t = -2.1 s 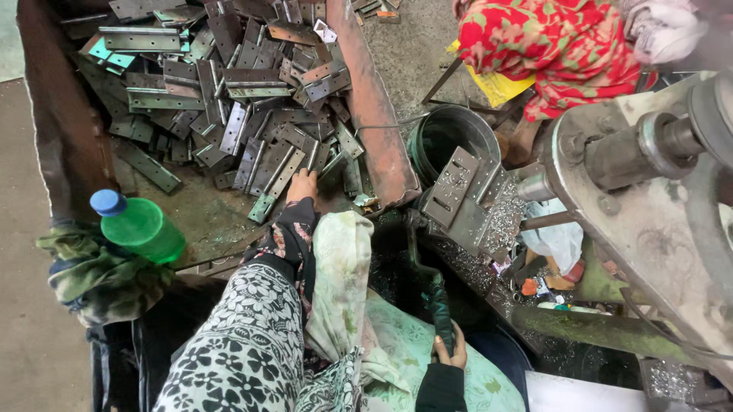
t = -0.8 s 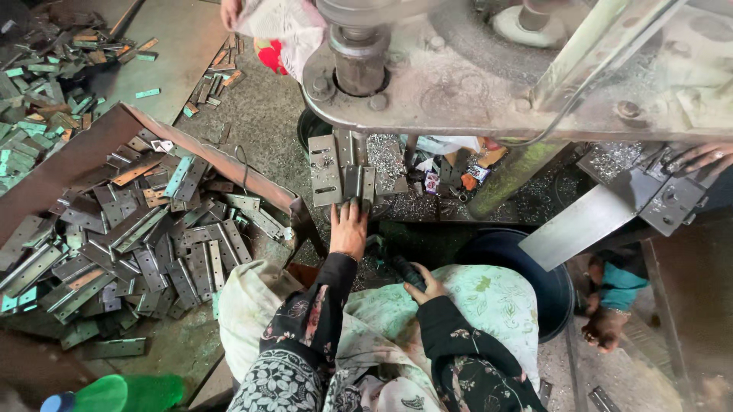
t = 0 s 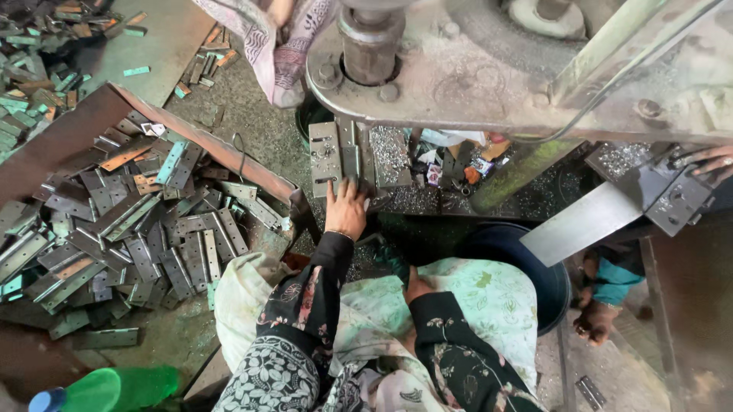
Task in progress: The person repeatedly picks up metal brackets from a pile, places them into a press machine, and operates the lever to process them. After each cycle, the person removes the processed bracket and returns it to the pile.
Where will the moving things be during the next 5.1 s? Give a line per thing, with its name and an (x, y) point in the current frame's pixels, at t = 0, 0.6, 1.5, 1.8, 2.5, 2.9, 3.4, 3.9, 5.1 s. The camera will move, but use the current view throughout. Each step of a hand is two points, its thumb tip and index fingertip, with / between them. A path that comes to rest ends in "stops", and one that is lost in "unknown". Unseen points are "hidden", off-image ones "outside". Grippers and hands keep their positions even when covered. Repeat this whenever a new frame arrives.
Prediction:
press lever with wrapped grip: (395, 263) (397, 264) (399, 264) (405, 264) (405, 260) (406, 259) (392, 244) (392, 244) (407, 259)
steel hinge bracket: (357, 164) (358, 156) (359, 145) (358, 139) (357, 146) (365, 180) (364, 196) (368, 181) (362, 156)
left hand: (362, 200)/(361, 184) (361, 186)/(354, 185) (357, 173)/(355, 166) (354, 159)/(352, 153) (361, 174)/(353, 169) (356, 212)/(357, 200) (342, 186)/(338, 174) (356, 186)/(339, 162) (366, 181)/(358, 181)
right hand: (396, 282)/(409, 254) (403, 284)/(414, 260) (404, 285)/(416, 257) (412, 286)/(422, 264) (411, 282)/(420, 262) (410, 279)/(419, 258) (396, 227)/(404, 207) (392, 206)/(386, 187) (409, 279)/(420, 250)

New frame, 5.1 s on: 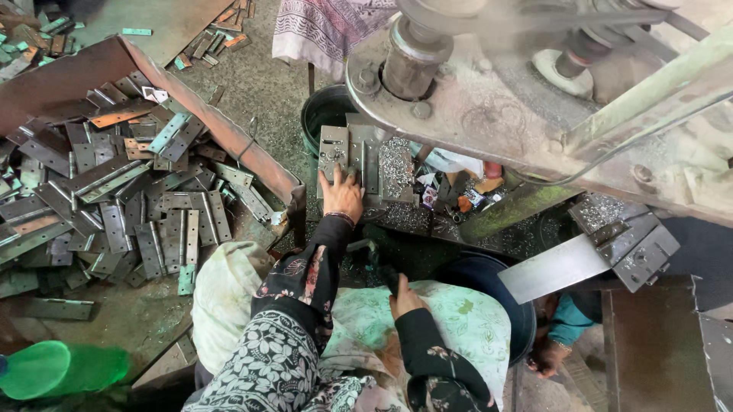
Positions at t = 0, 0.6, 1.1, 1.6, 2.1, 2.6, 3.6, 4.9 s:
press lever with wrapped grip: (387, 275) (391, 277) (388, 273) (378, 275) (395, 263) (400, 261) (387, 263) (378, 274)
steel hinge bracket: (364, 166) (364, 151) (364, 139) (363, 136) (364, 140) (364, 140) (364, 140) (361, 132)
steel hinge bracket: (184, 237) (184, 237) (184, 237) (184, 237) (184, 237) (185, 236) (209, 206) (361, 171)
left hand: (362, 191)/(353, 189) (358, 175)/(356, 172) (360, 160)/(357, 156) (360, 177)/(354, 170) (184, 248)/(176, 236) (204, 270)/(189, 257) (219, 224)/(200, 203) (364, 208)/(360, 191)
right hand: (385, 296)/(401, 268) (392, 296)/(404, 269) (392, 295)/(405, 268) (379, 296)/(394, 267) (407, 286)/(412, 269) (416, 282)/(419, 268) (397, 286)/(402, 269) (372, 291)/(392, 266)

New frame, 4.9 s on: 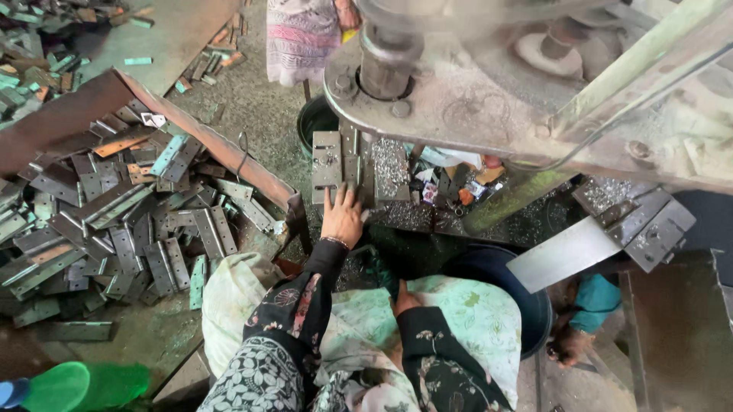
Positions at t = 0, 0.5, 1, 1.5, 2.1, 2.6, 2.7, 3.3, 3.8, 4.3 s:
press lever with wrapped grip: (386, 275) (389, 277) (398, 273) (392, 279) (389, 279) (396, 273) (396, 273) (384, 259) (384, 259) (398, 271)
steel hinge bracket: (357, 174) (360, 168) (363, 165) (362, 156) (362, 151) (363, 188) (362, 200) (368, 209) (370, 195) (364, 181)
left hand: (364, 210)/(360, 194) (358, 195)/(352, 195) (360, 189)/(355, 184) (357, 180)/(356, 171) (356, 163)/(351, 159) (355, 217)/(352, 207) (352, 229)/(351, 218) (344, 211)/(343, 199) (357, 203)/(343, 186) (366, 213)/(357, 203)
right hand: (381, 293)/(399, 266) (392, 294)/(406, 273) (399, 293)/(414, 264) (393, 297)/(405, 271) (390, 302)/(401, 279) (400, 295)/(410, 276) (399, 294)/(410, 276) (389, 240)/(400, 222) (389, 222)/(388, 206) (397, 287)/(409, 264)

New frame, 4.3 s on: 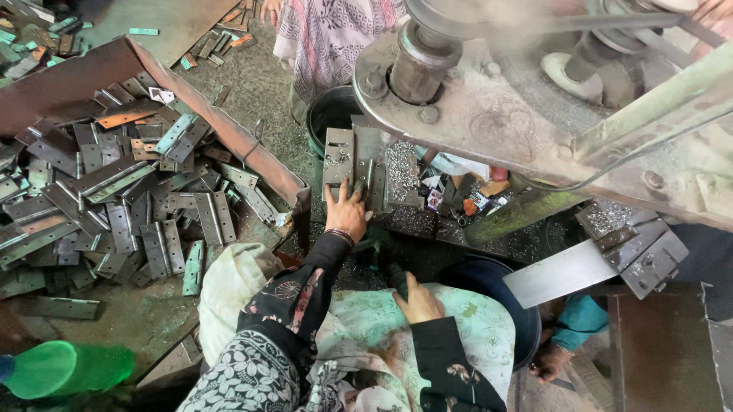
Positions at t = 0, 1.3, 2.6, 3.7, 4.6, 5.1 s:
steel hinge bracket: (370, 181) (370, 165) (369, 145) stops
steel hinge bracket: (215, 217) (215, 217) (215, 217) (223, 215) (335, 196) (366, 192)
left hand: (368, 214)/(360, 202) (369, 190)/(361, 186) (366, 182)/(357, 175) (227, 230)/(206, 219) (320, 206)/(312, 182) (364, 221)/(357, 207)
right hand: (393, 290)/(406, 268) (395, 300)/(408, 272) (387, 302)/(402, 274) (421, 295)/(432, 281) (401, 294)/(411, 278) (396, 296)/(406, 276)

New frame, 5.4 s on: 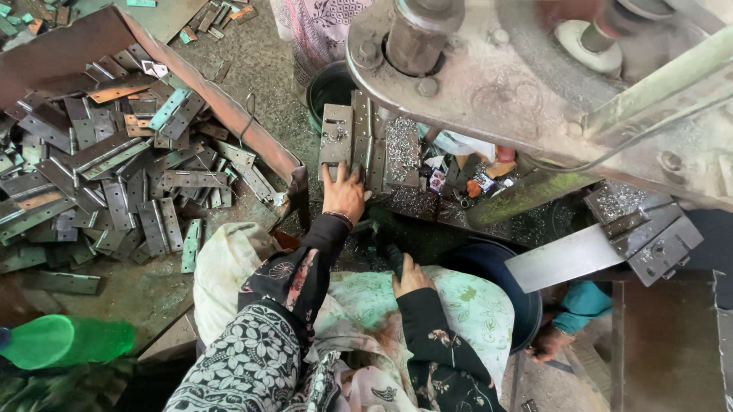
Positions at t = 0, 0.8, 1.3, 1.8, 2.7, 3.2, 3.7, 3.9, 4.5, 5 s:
press lever with wrapped grip: (393, 256) (392, 260) (391, 260) (385, 262) (391, 259) (392, 256) (388, 251) (388, 251) (380, 225) (383, 253)
steel hinge bracket: (369, 164) (370, 147) (373, 144) (375, 135) (372, 121) (368, 180) (373, 181) (397, 174) (370, 165) (366, 161)
left hand: (360, 191)/(356, 186) (368, 174)/(360, 168) (367, 169)/(363, 164) (369, 157)/(366, 154) (367, 144)/(363, 139) (356, 210)/(354, 199) (349, 176)/(348, 165) (360, 164)/(365, 152) (365, 196)/(358, 189) (355, 196)/(355, 181)
right hand: (393, 276)/(407, 252) (394, 281)/(406, 263) (395, 279)/(409, 258) (389, 283)/(404, 259) (394, 279)/(408, 257) (396, 272)/(406, 252) (392, 217)/(404, 202) (409, 185)/(417, 177) (382, 233)/(389, 208) (383, 276)/(395, 247)

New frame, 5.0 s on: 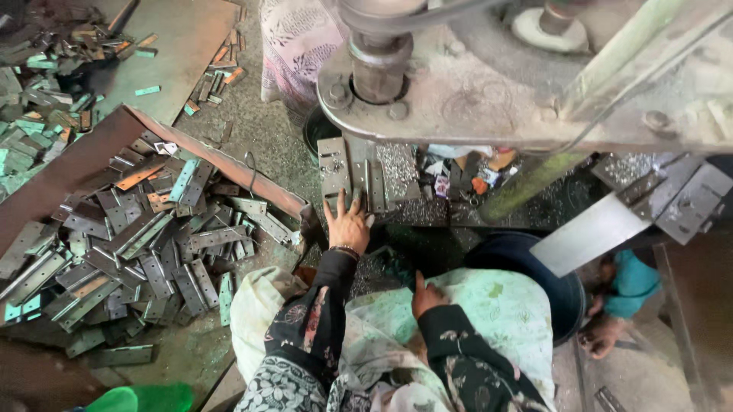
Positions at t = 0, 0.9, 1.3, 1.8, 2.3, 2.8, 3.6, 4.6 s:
steel hinge bracket: (369, 185) (367, 172) (368, 160) (364, 148) stops
steel hinge bracket: (196, 287) (196, 287) (196, 287) (196, 287) (196, 287) (199, 284) (200, 283) (376, 195)
left hand: (367, 220)/(364, 206) (362, 200)/(361, 191) (372, 186)/(366, 181) (369, 182)/(361, 180) (337, 202)/(331, 190) (244, 289)/(228, 285) (234, 286)/(210, 283) (381, 226)/(372, 212)
right hand: (412, 291)/(417, 260) (420, 293)/(423, 264) (419, 294)/(422, 265) (421, 289)/(423, 258) (418, 289)/(425, 256) (447, 280)/(449, 259) (440, 282)/(442, 259) (418, 284)/(424, 261)

